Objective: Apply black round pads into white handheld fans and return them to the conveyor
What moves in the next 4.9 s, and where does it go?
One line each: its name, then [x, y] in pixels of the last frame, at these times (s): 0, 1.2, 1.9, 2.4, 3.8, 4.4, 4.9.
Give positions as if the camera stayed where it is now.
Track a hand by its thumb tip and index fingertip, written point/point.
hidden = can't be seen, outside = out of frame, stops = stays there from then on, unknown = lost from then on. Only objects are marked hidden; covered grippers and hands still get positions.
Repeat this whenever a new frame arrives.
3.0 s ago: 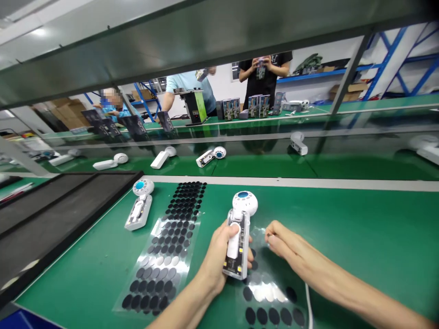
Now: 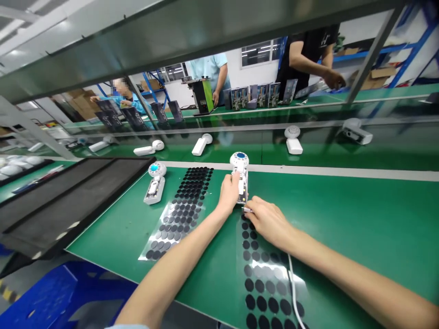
white handheld fan: [240, 178] [256, 195] [250, 190] [248, 189] [317, 135] stops
white handheld fan: [202, 144] [202, 144] [202, 144] [202, 144] [246, 146] [256, 203] [265, 209]
white charging cable: [291, 270] [293, 241] [286, 247] [283, 244] [297, 202] [311, 253] [319, 254]
left hand: [237, 170]/[238, 180] [263, 206]/[257, 195] [262, 203]/[255, 192] [254, 195]/[252, 191] [242, 142]/[254, 149] [249, 195]/[270, 208] [258, 197]/[267, 208]
right hand: [249, 213]/[248, 218] [261, 193]/[263, 202] [260, 195]/[259, 202] [269, 201]/[250, 196] [299, 194]/[291, 209] [272, 202]/[277, 212] [272, 211]/[281, 220]

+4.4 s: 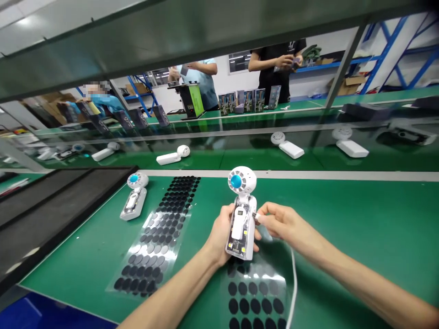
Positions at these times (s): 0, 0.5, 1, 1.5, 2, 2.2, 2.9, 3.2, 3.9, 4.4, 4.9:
white handheld fan: [241, 215] [248, 221] [238, 214] [219, 202] [220, 201] [223, 206] [237, 213] [237, 214] [233, 213] [254, 164] [292, 148]
white handheld fan: [173, 155] [173, 155] [173, 155] [173, 155] [173, 155] [173, 155] [173, 155] [173, 155] [173, 155] [173, 155] [239, 159]
white charging cable: [294, 270] [302, 270] [312, 290] [290, 289] [283, 287] [285, 265] [278, 262] [277, 263] [274, 267] [289, 215] [295, 233]
black round pad: hidden hidden hidden hidden hidden [248, 222] [241, 213] [241, 215] [237, 212] hidden hidden
left hand: [234, 205]/[255, 220] [243, 209]/[253, 219] [238, 200]/[237, 210] [224, 192]/[222, 196] [229, 195]/[226, 198] [236, 208]/[231, 200] [250, 227]/[247, 205] [250, 228]/[247, 206] [242, 210]/[243, 203] [251, 161]/[252, 162] [240, 162]/[232, 162]
right hand: [255, 215]/[261, 225] [255, 224]/[265, 234] [283, 219]/[277, 225] [246, 229]/[247, 236] [242, 237]/[242, 244] [248, 216]/[250, 221] [246, 210]/[249, 222] [246, 210]/[249, 222] [257, 218]/[232, 211] [280, 219]/[275, 215] unknown

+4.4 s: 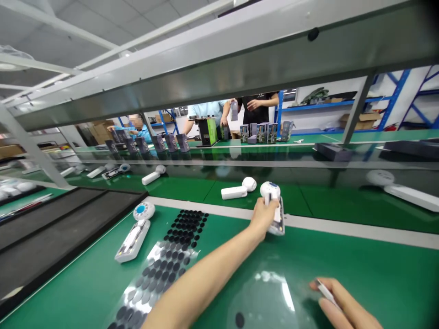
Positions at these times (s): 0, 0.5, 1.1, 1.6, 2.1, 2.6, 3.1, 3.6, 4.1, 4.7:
white handheld fan: [273, 207] [319, 193] stops
white handheld fan: [239, 190] [254, 196] [285, 317] [238, 247] [236, 245] [247, 276] [261, 293] [261, 293] [257, 292] [252, 294]
white charging cable: [327, 293] outside outside outside outside outside outside outside outside outside
black round pad: hidden hidden hidden hidden hidden [274, 295] [264, 289] [264, 292] [260, 291] hidden
left hand: [268, 200]/[269, 201] [255, 198]/[246, 197] [287, 289]/[274, 287] [243, 231]/[240, 239] [242, 231]/[239, 240] [263, 282]/[251, 260] [274, 315]/[267, 272] [276, 312]/[267, 270] [267, 290]/[265, 270] [252, 269]/[260, 281]

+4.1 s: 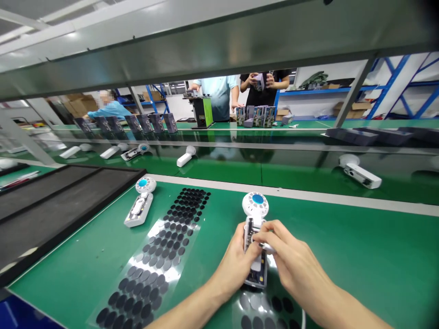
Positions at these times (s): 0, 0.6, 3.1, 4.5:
white handheld fan: [255, 239] [251, 239] [280, 154] [280, 154]
white handheld fan: [186, 156] [186, 156] [250, 170] [246, 213]
white charging cable: [303, 316] [309, 306] [311, 229] [313, 306]
left hand: [262, 239]/[260, 227] [249, 226]/[255, 235] [250, 177]/[247, 179] [255, 223]/[247, 220]
right hand: [276, 247]/[253, 243] [273, 239]/[277, 258] [313, 230]/[295, 229] [265, 238]/[269, 245]

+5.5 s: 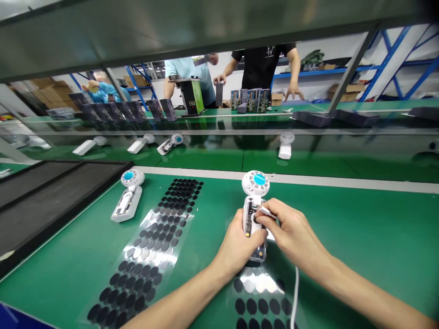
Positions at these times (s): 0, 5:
white handheld fan: [254, 215] [274, 164]
white charging cable: [297, 279] [290, 322]
right hand: [261, 214]/[261, 224] [266, 229]/[266, 240]

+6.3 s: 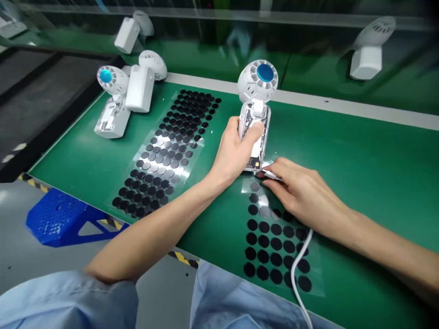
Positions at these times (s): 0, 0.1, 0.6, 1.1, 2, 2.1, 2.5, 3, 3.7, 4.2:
white handheld fan: [255, 114] [256, 116] [256, 119] [250, 121] [251, 122] [255, 125] [289, 140] [286, 143] [281, 147] [278, 150]
white charging cable: [298, 259] [298, 260] [297, 267] [294, 256] [309, 257] [340, 251] [337, 242] [328, 237] [323, 229] [326, 232]
black round pad: hidden hidden hidden hidden hidden [292, 177] [301, 147] [295, 150] [287, 154] [281, 151]
left hand: [260, 122]/[253, 128] [262, 122]/[255, 128] [263, 122]/[253, 130] [258, 122]/[249, 129] [261, 127]/[250, 130] [270, 142]/[257, 131] [302, 172]/[294, 140] [295, 169]/[290, 141] [289, 173]/[288, 143] [290, 153]/[283, 147]
right hand: [265, 181]/[263, 186] [263, 183]/[260, 181] [254, 188]/[252, 185] [253, 187]/[251, 181] [264, 185]/[268, 196] [291, 170]/[297, 182] [312, 144]/[312, 158] [303, 145]/[321, 160] [300, 152]/[292, 167] [306, 155]/[276, 157]

